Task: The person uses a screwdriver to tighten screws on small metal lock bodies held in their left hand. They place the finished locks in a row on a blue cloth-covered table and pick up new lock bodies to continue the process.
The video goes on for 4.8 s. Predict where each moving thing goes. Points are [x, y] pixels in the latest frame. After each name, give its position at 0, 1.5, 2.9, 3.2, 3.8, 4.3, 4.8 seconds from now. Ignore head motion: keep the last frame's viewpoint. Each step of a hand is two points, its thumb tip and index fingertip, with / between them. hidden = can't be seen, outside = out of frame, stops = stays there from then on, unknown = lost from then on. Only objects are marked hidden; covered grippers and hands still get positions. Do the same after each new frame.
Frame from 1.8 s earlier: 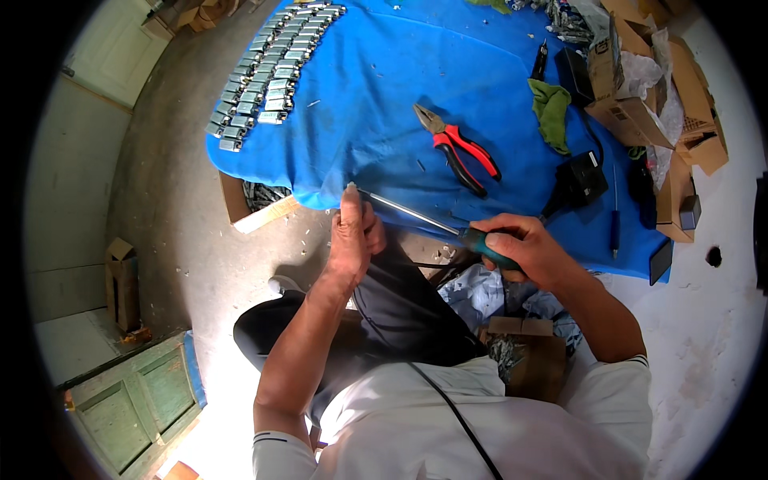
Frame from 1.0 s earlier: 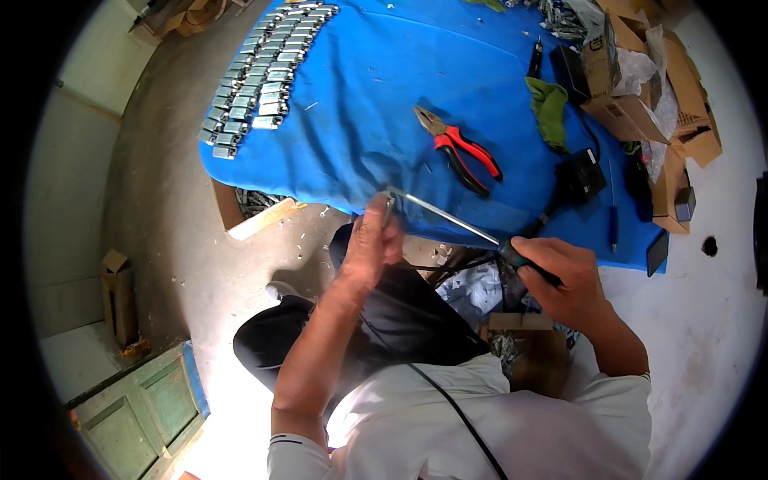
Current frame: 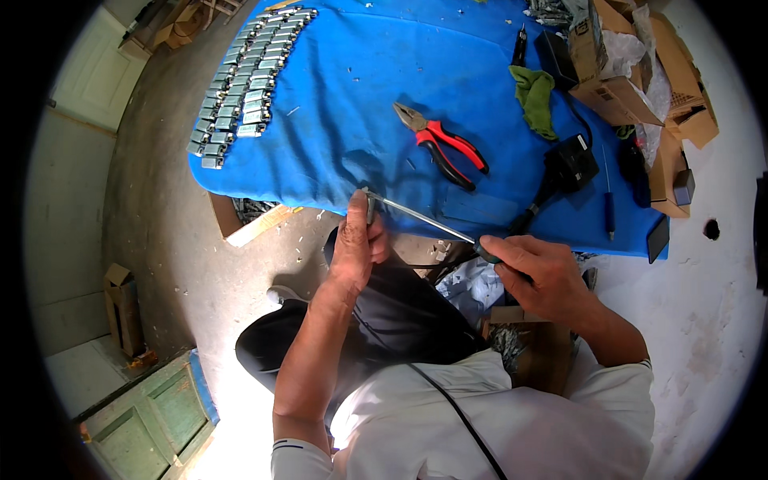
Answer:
green-handled screwdriver: [476, 244] [489, 220] [467, 220] [452, 247] [459, 239] [474, 199] [467, 213]
small metal lock body: [370, 208] [366, 207] [356, 210] [352, 208] [353, 204] [354, 209] [348, 205]
left hand: [357, 191]/[361, 236] [353, 191]/[354, 239] [343, 189]/[346, 239] [339, 190]/[342, 237] [341, 185]/[346, 233] [340, 190]/[348, 236] [328, 189]/[339, 238]
right hand: [503, 266]/[490, 240] [516, 241]/[499, 218] [497, 221]/[474, 213] [481, 260]/[463, 244] [482, 252]/[468, 233] [503, 204]/[480, 191] [496, 222]/[476, 208]

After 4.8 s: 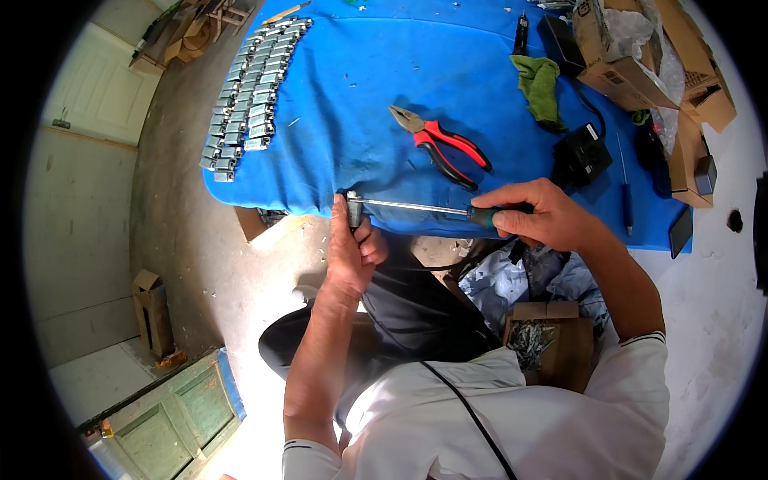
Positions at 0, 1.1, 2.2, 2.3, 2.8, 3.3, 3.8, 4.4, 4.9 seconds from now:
green-handled screwdriver: [469, 214] [438, 220] [469, 233] [469, 232] [457, 250] [437, 268] [446, 258] [455, 231] [455, 212]
left hand: [334, 195]/[347, 241] [344, 191]/[353, 235] stops
right hand: [498, 221]/[479, 207] [466, 234]/[451, 213] [496, 245]/[478, 228] [496, 245]/[478, 228] [480, 269]/[469, 248] [455, 288]/[451, 262] [468, 278]/[459, 254] [482, 249]/[469, 225] [484, 225]/[465, 203]

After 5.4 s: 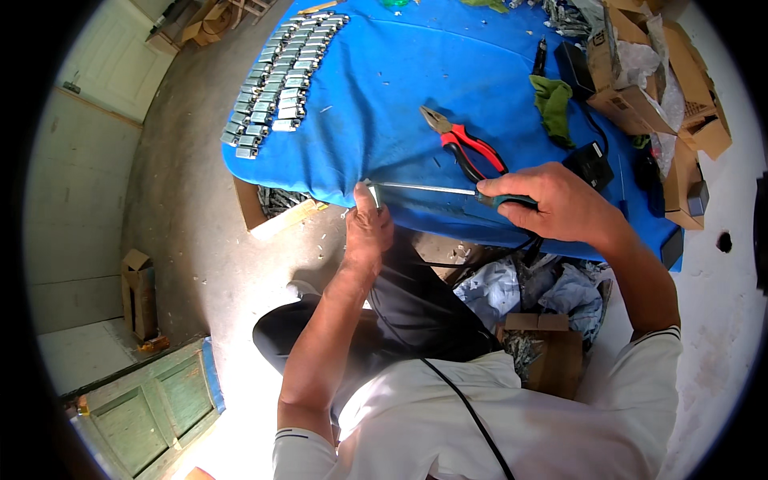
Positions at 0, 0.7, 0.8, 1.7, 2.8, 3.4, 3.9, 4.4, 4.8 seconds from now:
green-handled screwdriver: [479, 193] [477, 208] [474, 211] [448, 253] [428, 263] [469, 245] [462, 240] [474, 228] [472, 237]
left hand: [355, 180]/[370, 223] [356, 181]/[368, 225] [355, 180]/[367, 223] [353, 175]/[356, 218] [353, 171]/[356, 213] [352, 175]/[359, 218] [357, 176]/[367, 217] [360, 175]/[370, 217] [363, 175]/[374, 218]
right hand: [508, 212]/[488, 192] [501, 213]/[484, 203] [499, 218]/[482, 207] [470, 269]/[457, 254] [447, 279]/[437, 267] [484, 264]/[475, 240] [481, 260]/[475, 234] [498, 246]/[488, 223] [494, 256]/[487, 232]

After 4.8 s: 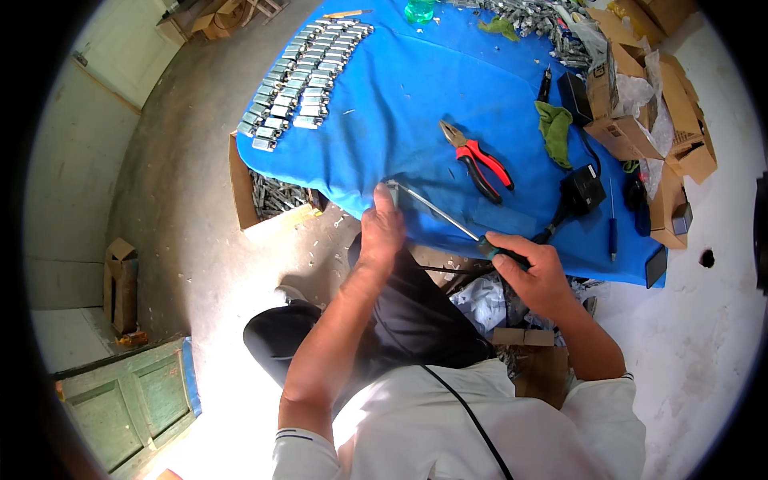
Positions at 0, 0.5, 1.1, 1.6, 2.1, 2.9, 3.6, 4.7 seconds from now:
green-handled screwdriver: [481, 242] [487, 236] [487, 216] [486, 195] [472, 211] [443, 254] [479, 268] [487, 263]
left hand: [379, 179]/[385, 221] [377, 180]/[381, 222] [374, 179]/[379, 221] [373, 180]/[378, 223] [370, 181]/[376, 225] [376, 191]/[393, 210] [388, 188]/[389, 219] [399, 194]/[403, 225]
right hand: [501, 260]/[494, 238] [508, 256]/[499, 233] [508, 238]/[495, 216] [512, 203]/[495, 190] [494, 219]/[478, 208] [463, 273]/[453, 258] [496, 288]/[490, 264] [506, 282]/[497, 263]

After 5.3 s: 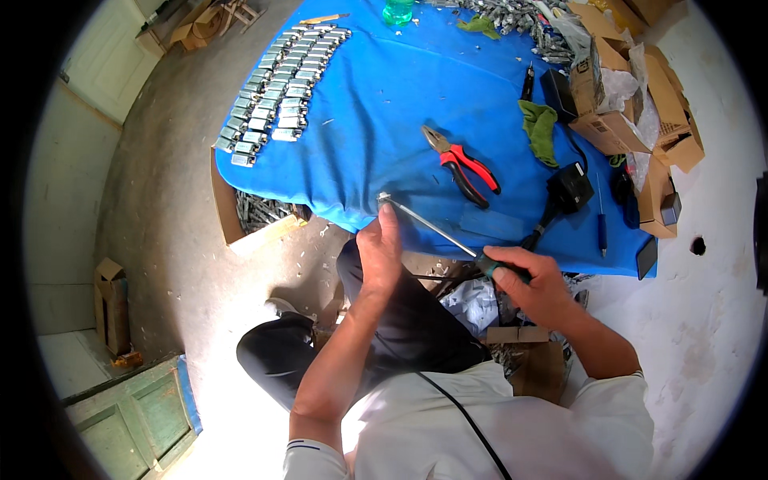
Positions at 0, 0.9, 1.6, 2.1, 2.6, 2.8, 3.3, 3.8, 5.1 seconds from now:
green-handled screwdriver: [479, 258] [447, 276] [431, 284] [431, 281] [470, 257] [479, 230] [481, 179] [477, 228] [471, 213]
left hand: [385, 208]/[394, 235] [379, 202]/[384, 235] [368, 202]/[371, 239] [361, 199]/[366, 240] [360, 197]/[364, 233] [360, 198]/[362, 234] [362, 196]/[368, 240] [362, 196]/[370, 241] [370, 193]/[373, 236]
right hand: [499, 275]/[489, 254] [467, 292]/[457, 277] [450, 301]/[440, 288] [448, 297]/[439, 282] [490, 269]/[477, 253] [505, 236]/[487, 226] [508, 175]/[487, 173] [501, 236]/[488, 223] [479, 233]/[498, 230]

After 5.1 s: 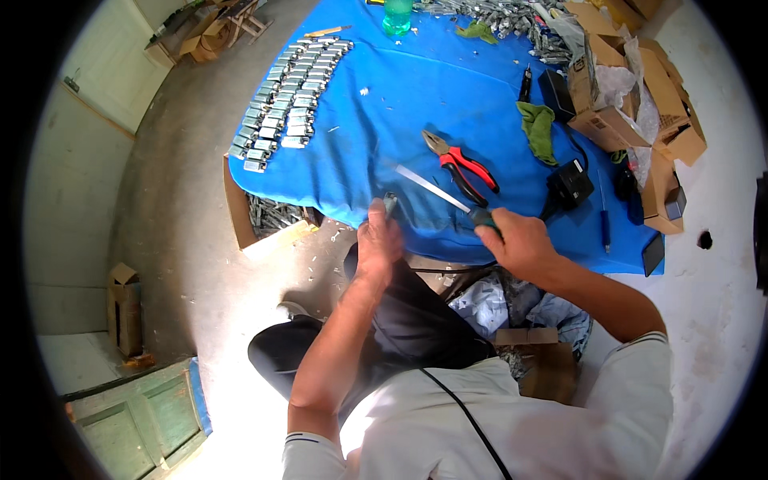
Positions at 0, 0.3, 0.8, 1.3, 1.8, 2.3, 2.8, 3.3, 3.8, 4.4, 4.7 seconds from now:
green-handled screwdriver: [472, 212] [493, 157] [479, 152] stops
small metal lock body: [389, 205] [390, 211] [386, 254] [395, 297] [396, 306] [398, 303] [399, 302] [405, 286] [406, 281] stops
left hand: [375, 195]/[379, 236] [374, 206]/[384, 241] [359, 243]/[381, 284] [376, 275]/[409, 302] [383, 284]/[415, 303] [383, 283]/[419, 302] [383, 282]/[421, 297] [377, 278]/[393, 314] [376, 280]/[393, 317] [386, 284]/[401, 319] [386, 286]/[412, 312]
right hand: [480, 231]/[499, 228] [500, 176]/[513, 166] [427, 242]/[421, 214] [402, 309]/[401, 291] [404, 316]/[399, 297] [401, 315]/[402, 297] [399, 316]/[394, 296] [419, 281]/[408, 278] [419, 273]/[414, 271] [419, 271]/[412, 273] [418, 273]/[411, 279]

